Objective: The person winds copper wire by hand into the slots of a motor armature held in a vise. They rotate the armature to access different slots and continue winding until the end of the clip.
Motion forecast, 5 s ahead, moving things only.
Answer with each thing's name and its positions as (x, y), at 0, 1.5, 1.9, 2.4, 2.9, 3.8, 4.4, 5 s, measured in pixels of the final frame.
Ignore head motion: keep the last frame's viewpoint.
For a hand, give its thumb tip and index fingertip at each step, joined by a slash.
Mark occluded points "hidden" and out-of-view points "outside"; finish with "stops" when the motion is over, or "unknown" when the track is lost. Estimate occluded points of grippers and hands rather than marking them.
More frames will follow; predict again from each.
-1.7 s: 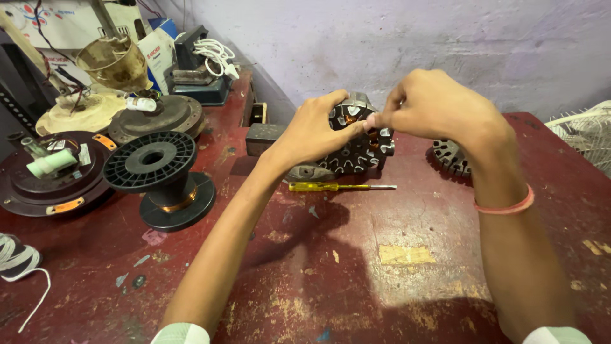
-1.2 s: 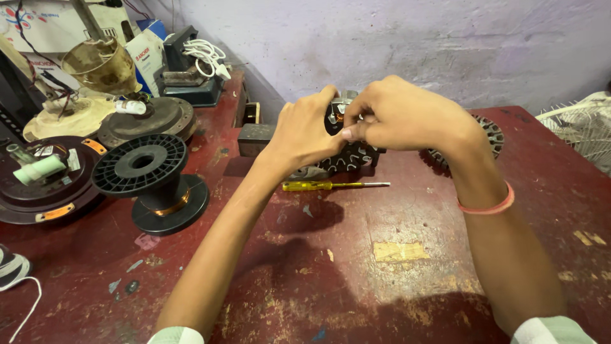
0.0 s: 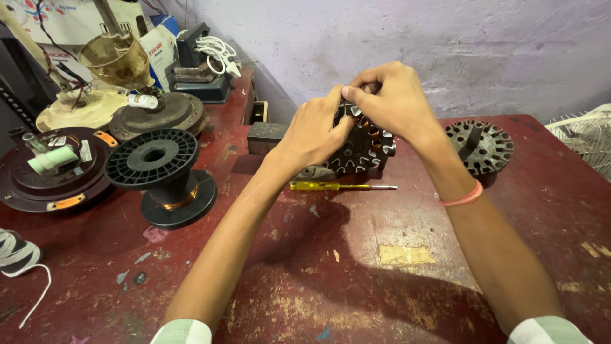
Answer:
thin copper wire strand: (345, 93) (358, 91) (357, 88) (359, 91) (358, 90) (358, 89) (360, 87) (367, 82)
left hand: (348, 116)/(341, 99) (349, 108)/(348, 103) (349, 108)/(346, 103) (347, 107)/(349, 104) (348, 107)/(349, 101) (347, 107)/(349, 103) (348, 109)/(348, 104) (334, 118)/(341, 109)
right hand: (349, 89)/(352, 87) (360, 87)/(357, 102) (359, 83)/(355, 92) (363, 78)/(360, 88) (360, 78)/(356, 90) (361, 78)/(355, 90) (364, 77)/(357, 88) (374, 68)/(366, 80)

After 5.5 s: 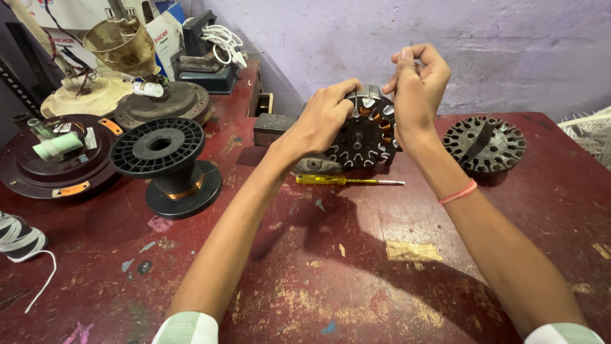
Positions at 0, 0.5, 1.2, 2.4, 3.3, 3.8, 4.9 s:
thin copper wire strand: (393, 65) (392, 65) (395, 76) hidden hidden (399, 106) hidden
left hand: (349, 112)/(348, 105) (350, 103)/(350, 95) (353, 108)/(350, 95) (377, 104)/(355, 98) stops
right hand: (405, 49)/(396, 62) (403, 51)/(398, 67) (410, 68)/(412, 98) (524, 45)/(543, 43) (463, 88)/(475, 86) (402, 104)/(408, 114) (556, 74)/(588, 31)

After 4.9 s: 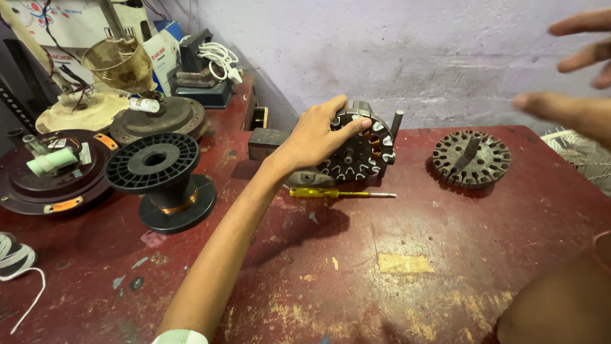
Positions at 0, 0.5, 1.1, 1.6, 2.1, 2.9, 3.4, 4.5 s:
thin copper wire strand: hidden hidden (382, 117) (383, 101) (377, 156) (340, 133) (364, 84) (374, 109)
left hand: (368, 122)/(341, 118) (369, 123)/(344, 119) (368, 127)/(344, 120) (372, 137)/(345, 123) (372, 138)/(343, 121) (352, 125)/(342, 117) (349, 118)/(341, 115) (348, 119)/(346, 115)
right hand: (538, 92)/(565, 53) (391, 130)/(398, 93) (387, 115)/(390, 111) (393, 96)/(396, 90) (397, 153)/(383, 146) (352, 130)/(344, 126) (371, 82)/(373, 77) (382, 107)/(385, 99)

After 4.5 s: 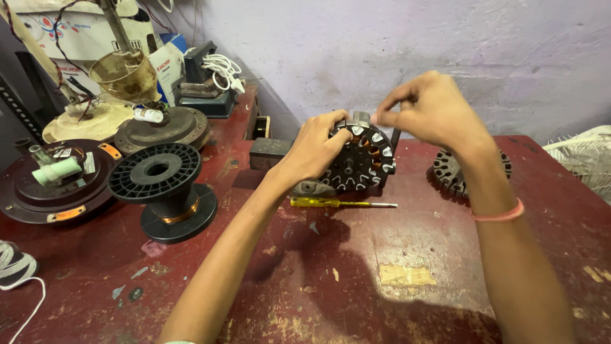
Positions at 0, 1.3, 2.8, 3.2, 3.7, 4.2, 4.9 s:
thin copper wire strand: (373, 119) (374, 139) (347, 173) (342, 151) (340, 114) stops
left hand: (347, 130)/(346, 126) (349, 138)/(338, 129) (352, 141)/(340, 120) (348, 149)/(349, 121) (360, 133)/(353, 105) (344, 130)/(350, 104) (347, 134)/(348, 114)
right hand: (381, 118)/(383, 110) (385, 136)/(383, 124) (355, 173)/(352, 168) (349, 149)/(347, 149) (344, 115)/(342, 112) (344, 109)/(344, 114) (348, 108)/(348, 117)

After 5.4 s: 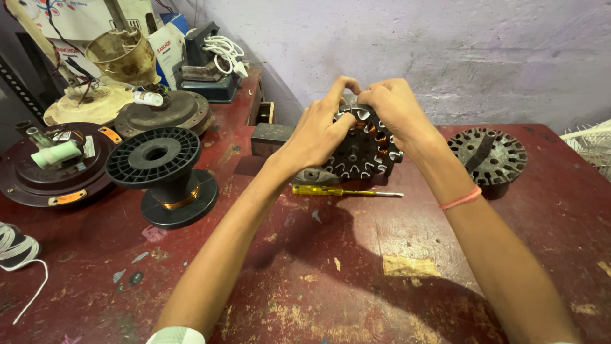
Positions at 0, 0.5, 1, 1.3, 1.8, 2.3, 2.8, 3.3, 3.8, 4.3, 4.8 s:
thin copper wire strand: (358, 99) (365, 97) (375, 92) (382, 88) (379, 89) (375, 105) (363, 113) (343, 129) (342, 134) stops
left hand: (348, 115)/(354, 92) (352, 118)/(356, 103) (351, 116)/(354, 105) (351, 115)/(351, 111) (350, 114)/(349, 112) (350, 113)/(344, 112) (350, 119)/(349, 101) (349, 133)/(356, 101) (351, 139)/(356, 103) (356, 138)/(350, 103) (362, 130)/(351, 108)
right hand: (362, 99)/(368, 110) (371, 94)/(366, 96) (382, 85)/(382, 78) (389, 83)/(392, 74) (382, 88)/(396, 81) (381, 97)/(394, 108) (370, 110)/(386, 124) (362, 144)/(366, 140) (361, 149)/(358, 146) (360, 148)/(354, 146) (355, 143)/(352, 145)

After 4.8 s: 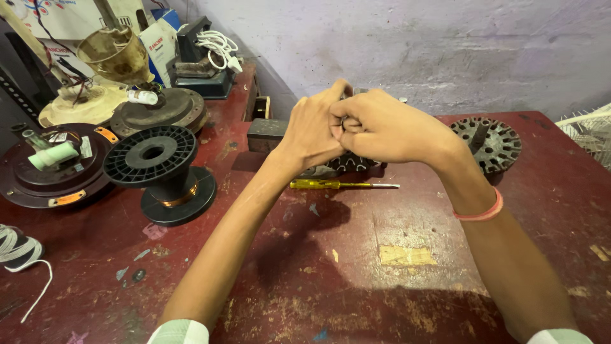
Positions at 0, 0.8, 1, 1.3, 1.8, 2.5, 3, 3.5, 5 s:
thin copper wire strand: (337, 131) (341, 131) (342, 124) (346, 101) (347, 87) (377, 96) (357, 130) (343, 128) (346, 83)
left hand: (358, 122)/(346, 101) (349, 112)/(340, 102) (344, 109)/(342, 100) (351, 114)/(342, 94) (342, 108)/(343, 73) (348, 113)/(347, 95) (354, 124)/(346, 95) (350, 127)/(350, 98) (348, 114)/(343, 76)
right hand: (351, 136)/(348, 138) (351, 132)/(346, 130) (352, 121)/(344, 116) (356, 99)/(349, 93) (350, 88)/(356, 80) (380, 94)/(386, 88) (367, 130)/(363, 124) (350, 127)/(354, 125) (349, 83)/(348, 85)

